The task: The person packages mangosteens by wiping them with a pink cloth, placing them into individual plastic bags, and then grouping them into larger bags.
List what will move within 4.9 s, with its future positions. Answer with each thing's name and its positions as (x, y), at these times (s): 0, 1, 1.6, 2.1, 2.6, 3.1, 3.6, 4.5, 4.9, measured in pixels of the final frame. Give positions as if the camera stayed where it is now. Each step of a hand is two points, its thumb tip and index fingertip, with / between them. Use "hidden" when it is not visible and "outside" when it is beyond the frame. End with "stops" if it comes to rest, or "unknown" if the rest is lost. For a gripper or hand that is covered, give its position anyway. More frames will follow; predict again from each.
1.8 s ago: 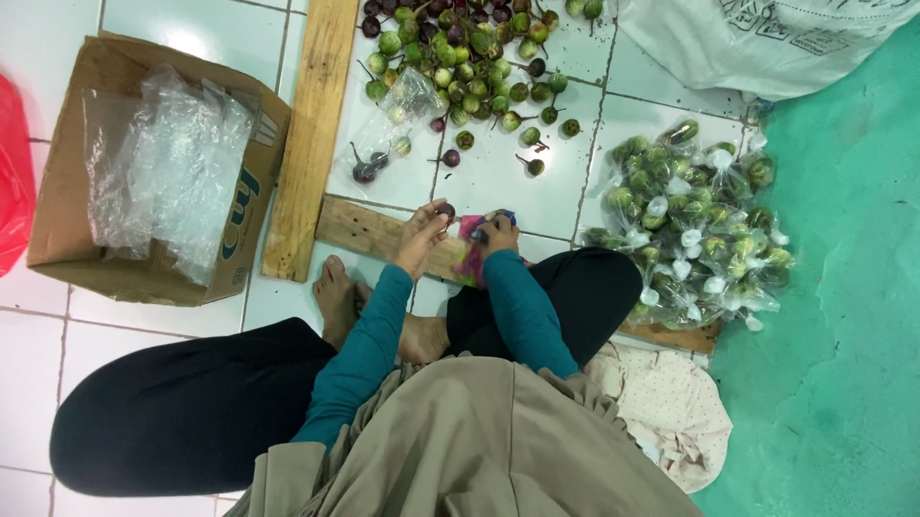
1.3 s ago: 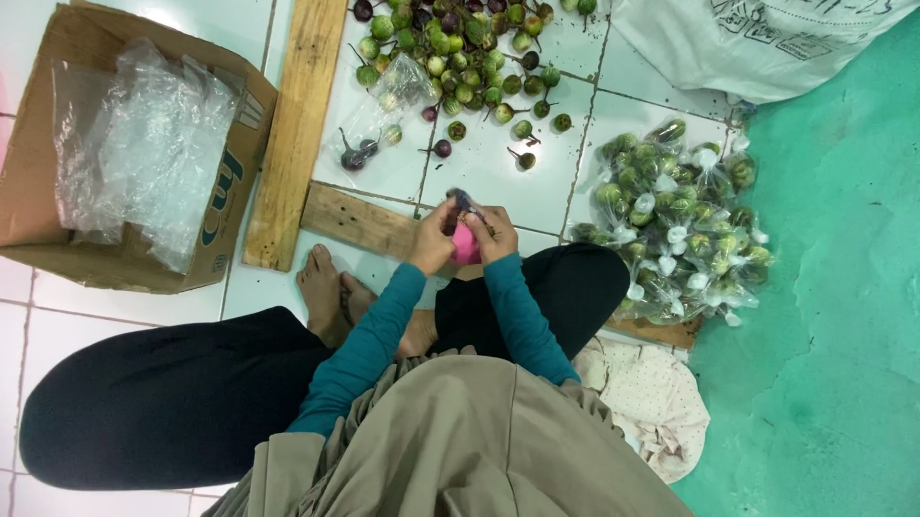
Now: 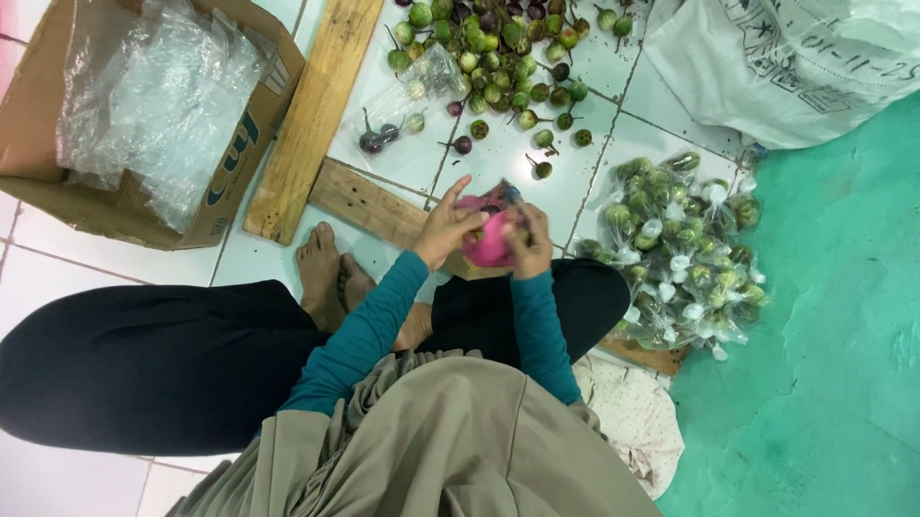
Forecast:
pink patterned cloth: (494, 233) (497, 243) (478, 241) (469, 230) (501, 226) (490, 223) (483, 218) (474, 243) (474, 243)
dark purple round fruit: (474, 223) (480, 219) (462, 203) (459, 211) (476, 209) (494, 218) (496, 204) (392, 97) hidden
small clear bag with dark fruits: (402, 106) (402, 106) (402, 106) (402, 106) (402, 106) (409, 102) (395, 112) (364, 129) (356, 129)
left hand: (487, 218)/(470, 177) (487, 230)/(477, 173) (468, 212)/(444, 161) (463, 200)/(446, 173) (481, 214)/(467, 176) (442, 100)/(462, 76) (421, 88)/(429, 85) (366, 110)/(369, 114) (349, 98)/(357, 100)
right hand: (503, 226)/(519, 202) (530, 212)/(517, 209) (494, 229)/(494, 226) (477, 229)/(480, 207) (483, 193)/(480, 195) (502, 204)/(493, 207) (504, 193)/(494, 194) (391, 105)/(388, 86) (372, 117)/(375, 107)

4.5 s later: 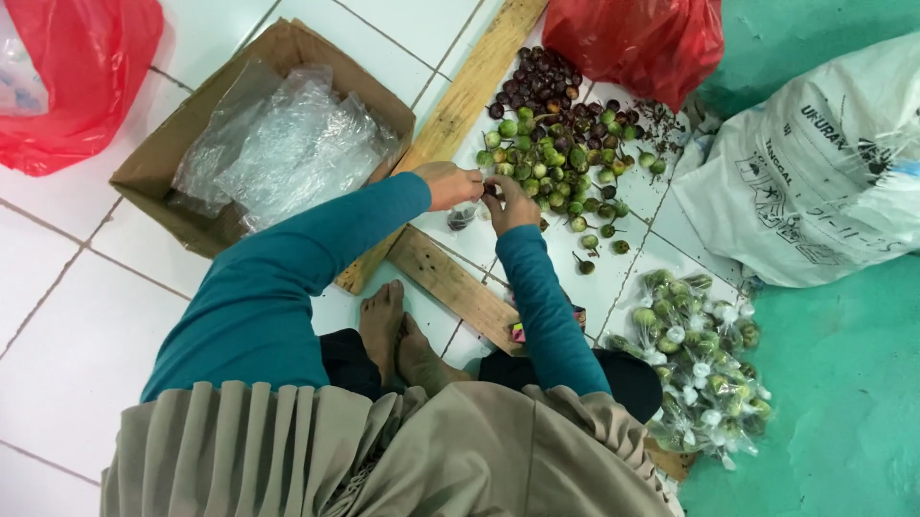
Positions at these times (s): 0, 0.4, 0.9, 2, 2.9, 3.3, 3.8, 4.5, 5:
small clear bag with dark fruits: (463, 208) (454, 208) (485, 202) (527, 291) (537, 287) (500, 274) (482, 276) (487, 269) (467, 275)
left hand: (467, 194)/(470, 198) (454, 181)/(461, 185) (490, 225)/(510, 168) (530, 291)/(503, 290) (521, 290)/(505, 290) (504, 285)/(493, 294) (498, 289)/(487, 296) (483, 281)/(464, 288) (505, 282)/(469, 290)
right hand: (488, 194)/(489, 180) (472, 200)/(475, 193) (485, 200)/(499, 208) (671, 260)/(669, 254) (585, 259)/(588, 263) (537, 291)/(553, 266) (540, 287)/(534, 264) (545, 268)/(553, 242) (528, 285)/(520, 274)

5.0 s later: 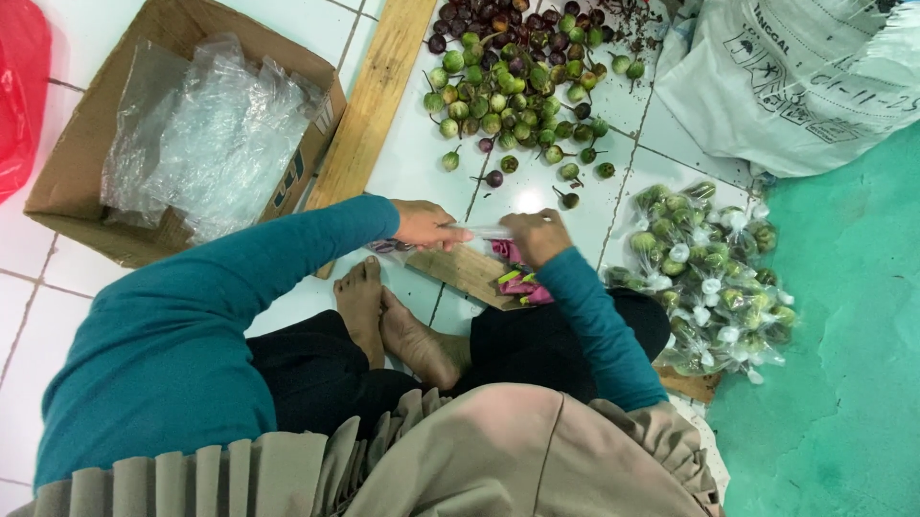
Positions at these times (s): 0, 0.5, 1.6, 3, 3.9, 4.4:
small clear bag with dark fruits: (431, 237) (430, 240) (466, 239) (472, 225) (504, 224) (625, 232)
left hand: (474, 237)/(442, 252) (475, 247)/(443, 256) (477, 206)/(482, 204) (488, 204)/(477, 202) (497, 231)/(514, 205) (622, 244)/(647, 219)
right hand: (512, 234)/(501, 224) (465, 243)/(457, 213) (488, 219)/(484, 214) (484, 216)/(507, 184) (514, 212)/(517, 198) (637, 225)/(638, 212)

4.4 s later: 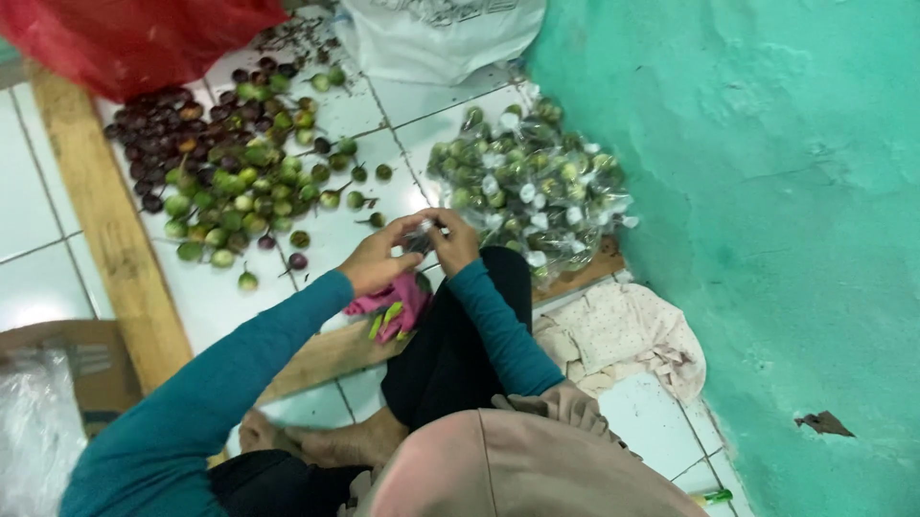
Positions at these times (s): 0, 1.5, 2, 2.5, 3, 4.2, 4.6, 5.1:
pink patterned cloth: (394, 306) (394, 306) hidden hidden hidden (395, 322) (408, 315) (444, 336)
empty clear plastic bag: hidden hidden hidden (70, 440) outside (252, 376) (259, 358) (259, 358)
left hand: (417, 257)/(422, 217) (283, 317)/(285, 281) (42, 447)/(27, 432) (36, 492)/(12, 499) outside (259, 396)/(226, 381) (231, 347)/(218, 337) (238, 193)/(240, 208)
right hand: (429, 221)/(420, 211) (301, 282)/(266, 270) (61, 418)/(33, 430) (129, 413)/(115, 414) outside/(3, 441) (406, 328)/(405, 312) (417, 277)/(421, 286) (451, 323)/(446, 302)

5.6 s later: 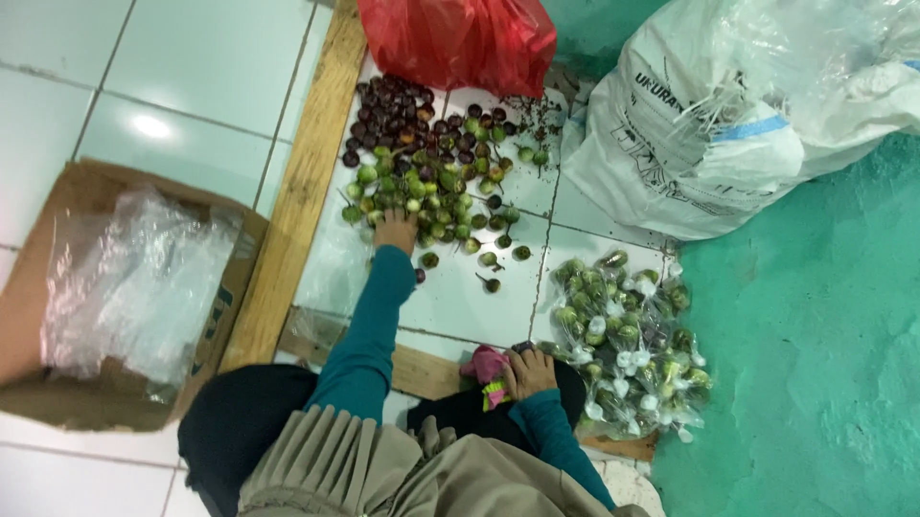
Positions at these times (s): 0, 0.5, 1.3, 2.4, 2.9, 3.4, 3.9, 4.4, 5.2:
pink patterned cloth: (490, 373) (489, 365) (483, 300) (494, 335) (509, 322) (499, 336) (494, 343) (494, 346) (508, 350)
handful of green round fruits: hidden (420, 211) hidden (476, 341) (470, 353) (484, 351) (478, 358) (479, 359) (485, 375)
left hand: (411, 231)/(407, 218) (430, 218)/(418, 223) (476, 311)/(485, 296) (485, 367)/(477, 307) (478, 365)/(457, 306) (489, 366)/(469, 303) (482, 367)/(471, 313) (485, 367)/(472, 312) (488, 385)/(481, 325)
right hand: (501, 364)/(504, 352) (500, 353)/(506, 346) (470, 315)/(488, 312) (525, 351)/(541, 319) (542, 321)/(552, 311) (514, 323)/(521, 313) (491, 339)/(502, 323) (492, 341)/(499, 334) (503, 354)/(524, 338)

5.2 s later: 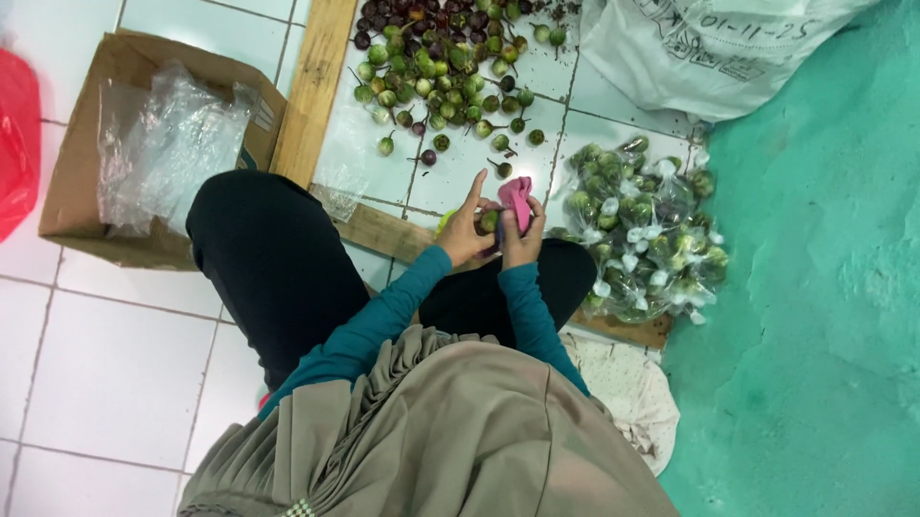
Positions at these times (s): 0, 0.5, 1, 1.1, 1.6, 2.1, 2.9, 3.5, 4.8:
pink patterned cloth: (515, 205) (525, 201) (531, 192) (525, 191) (498, 198) (446, 211) (447, 205) (460, 215) (435, 229)
handful of green round fruits: (489, 221) (499, 215) (504, 213) (500, 214) (476, 216) (425, 226) (411, 213) (423, 218) (419, 219)
left hand: (492, 234)/(484, 167) (500, 227)/(492, 164) (513, 225)/(492, 163) (512, 225)/(494, 162) (480, 230)/(463, 163) (444, 234)/(422, 164) (416, 225)/(387, 164) (431, 229)/(401, 172) (417, 204)/(425, 218)
right hand: (509, 208)/(531, 194) (533, 193)/(538, 187) (552, 182)/(556, 178) (540, 179)/(539, 177) (516, 193)/(513, 191) (448, 209)/(450, 204) (455, 193)/(456, 203) (480, 198)/(480, 207) (428, 224)/(438, 202)

